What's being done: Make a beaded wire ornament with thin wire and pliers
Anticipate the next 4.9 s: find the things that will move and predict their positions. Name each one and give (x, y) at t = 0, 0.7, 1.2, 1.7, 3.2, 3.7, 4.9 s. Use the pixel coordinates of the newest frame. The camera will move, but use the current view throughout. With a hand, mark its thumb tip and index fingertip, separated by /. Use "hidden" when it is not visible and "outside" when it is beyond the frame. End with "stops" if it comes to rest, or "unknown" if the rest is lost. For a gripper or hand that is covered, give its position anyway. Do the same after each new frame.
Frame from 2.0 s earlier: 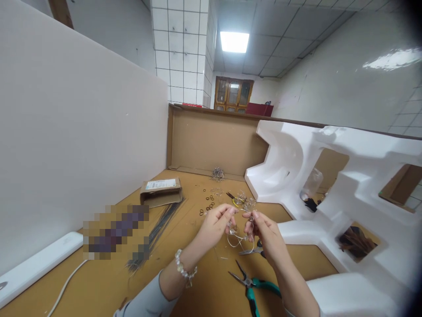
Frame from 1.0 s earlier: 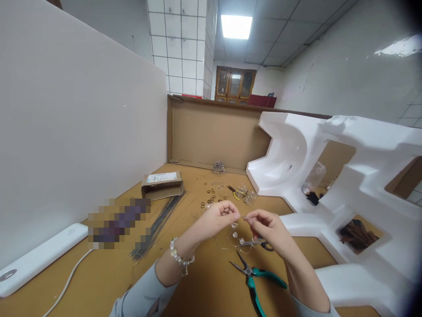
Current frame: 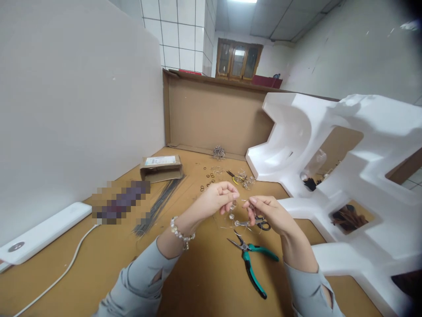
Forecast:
beaded wire ring: (240, 217) (221, 226) (212, 247) (213, 248) (208, 258) stops
left hand: (241, 194)/(237, 196) (212, 207)/(212, 205) (205, 231)/(206, 230) (203, 233)/(204, 231) (201, 236)/(203, 236) (198, 229)/(201, 230) (200, 222)/(205, 222)
right hand: (250, 199)/(243, 208) (227, 214)/(222, 208) (223, 238)/(221, 233) (225, 236)/(222, 235) (226, 237)/(224, 237) (227, 194)/(228, 193) (217, 204)/(216, 204)

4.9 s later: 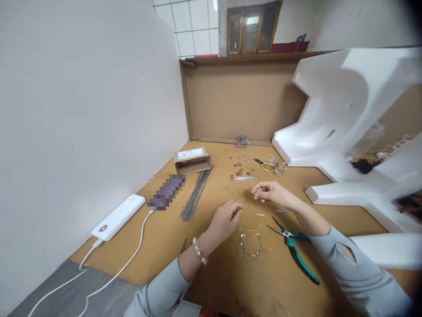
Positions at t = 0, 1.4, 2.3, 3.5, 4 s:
teal-handled needle-nose pliers: (288, 235) (288, 235) (288, 235) (293, 243) (305, 235)
short thin wire pin: (251, 192) (275, 198) (278, 200) (282, 188) (273, 200)
left hand: (241, 211)/(245, 211) (279, 198)/(271, 199) (281, 205)/(272, 205) (274, 192)/(267, 200) (275, 194)/(267, 200)
right hand: (256, 194)/(253, 194) (278, 202)/(274, 201) (282, 202)/(282, 203) (316, 264)/(302, 241) (320, 244)/(306, 229)

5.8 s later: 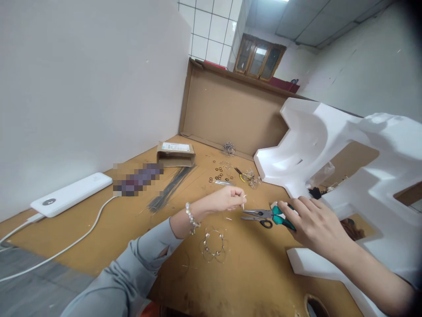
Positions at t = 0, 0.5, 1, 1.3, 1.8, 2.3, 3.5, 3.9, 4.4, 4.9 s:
teal-handled needle-nose pliers: (275, 215) (277, 217) (272, 206) (274, 207) (272, 207) (267, 207) (287, 223) (287, 217) (288, 218) (291, 224)
short thin wire pin: (244, 206) (244, 201) (257, 214) (254, 216) (255, 216) (256, 215) (252, 215) (251, 215) (252, 216) (251, 212)
left hand: (247, 202)/(241, 206) (245, 200)/(236, 204) (251, 213)/(243, 217) (250, 213)/(241, 217) (253, 216)/(246, 215) (259, 217)/(255, 215) (252, 209)/(248, 210) (252, 211)/(248, 213) (253, 212)/(249, 214) (251, 203)/(247, 214)
right hand: (292, 215)/(280, 207) (294, 230)/(279, 214) (265, 220)/(263, 212) (264, 217)/(264, 214) (260, 223)/(263, 215) (257, 227)/(259, 218) (290, 222)/(287, 210) (292, 213)/(290, 204) (296, 217)/(288, 208) (300, 228)/(299, 227)

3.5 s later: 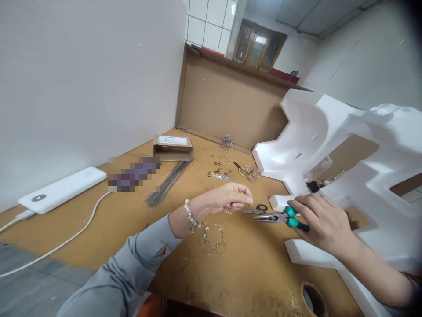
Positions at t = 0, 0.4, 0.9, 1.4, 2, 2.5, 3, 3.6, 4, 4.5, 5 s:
teal-handled needle-nose pliers: (288, 217) (288, 211) (288, 211) (291, 217) (247, 246) (253, 239) (264, 239) stops
short thin wire pin: (253, 209) (251, 209) (253, 210) (252, 206) (253, 195) (252, 196) (238, 210) hidden hidden hidden hidden
left hand: (253, 203)/(249, 204) (252, 205)/(248, 207) (254, 206)/(249, 208) (252, 197)/(248, 208) (251, 190)/(243, 202) (249, 189)/(243, 201) (239, 215)/(227, 222) (214, 214)/(211, 216) (214, 219)/(214, 223) (218, 222)/(216, 229) (226, 223)/(230, 216)
right hand: (290, 215)/(288, 203) (293, 206)/(291, 198) (297, 210)/(288, 201) (300, 221)/(299, 220) (258, 229)/(255, 225) (257, 253)/(248, 240) (240, 218)/(233, 206) (236, 218)/(230, 218) (228, 223)/(222, 222) (224, 226)/(219, 227) (226, 225)/(224, 228)

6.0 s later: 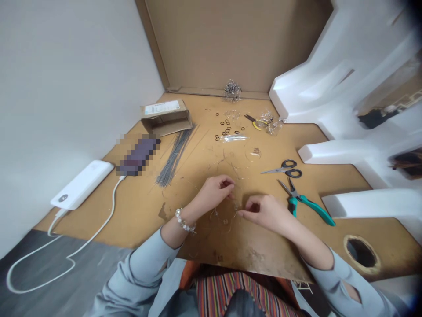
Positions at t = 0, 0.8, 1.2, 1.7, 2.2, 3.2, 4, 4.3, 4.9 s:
beaded wire ring: (228, 209) (241, 206) (244, 204) (246, 206) (247, 205) (247, 205) (248, 205) (247, 201) (242, 202)
left hand: (235, 186)/(236, 187) (237, 186)/(234, 187) (240, 188)/(239, 191) (238, 194)/(239, 198) (237, 194)/(238, 199) (240, 194)/(239, 197) (236, 194)/(238, 196) (238, 190)/(237, 188) (238, 181)/(236, 184)
right hand: (239, 212)/(249, 213) (248, 195)/(244, 198) (252, 192)/(250, 196) (251, 194)/(251, 196) (250, 194)/(252, 197) (252, 193)/(251, 196) (252, 193)/(253, 198) (254, 191)/(252, 195) (248, 193)/(248, 197)

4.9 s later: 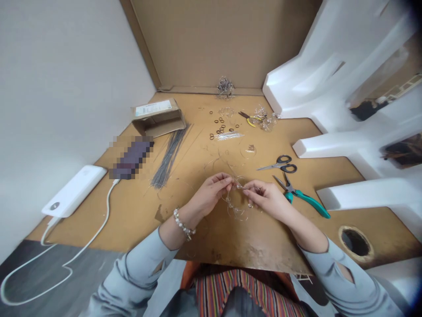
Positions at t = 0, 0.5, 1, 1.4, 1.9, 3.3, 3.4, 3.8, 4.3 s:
beaded wire ring: (238, 200) (235, 200) (236, 201) (237, 202) (237, 203) (234, 206) (233, 206) (235, 211) (234, 216)
teal-handled needle-nose pliers: (290, 191) (290, 191) (290, 191) (290, 191) (290, 191) (290, 196) (290, 196) (291, 206) hidden
left hand: (233, 179)/(231, 183) (231, 177)/(228, 181) (228, 176)/(227, 178) (238, 189)/(234, 185) (235, 185)/(236, 184) (231, 189)/(234, 186) (231, 189)/(234, 186) (232, 191)/(237, 191) (232, 194)/(240, 194)
right hand: (243, 191)/(243, 195) (241, 193)/(241, 195) (243, 193)/(239, 188) (243, 193)/(241, 193) (241, 195)/(240, 193) (289, 212)/(295, 191) (291, 213)/(295, 192) (298, 217)/(288, 198) unknown

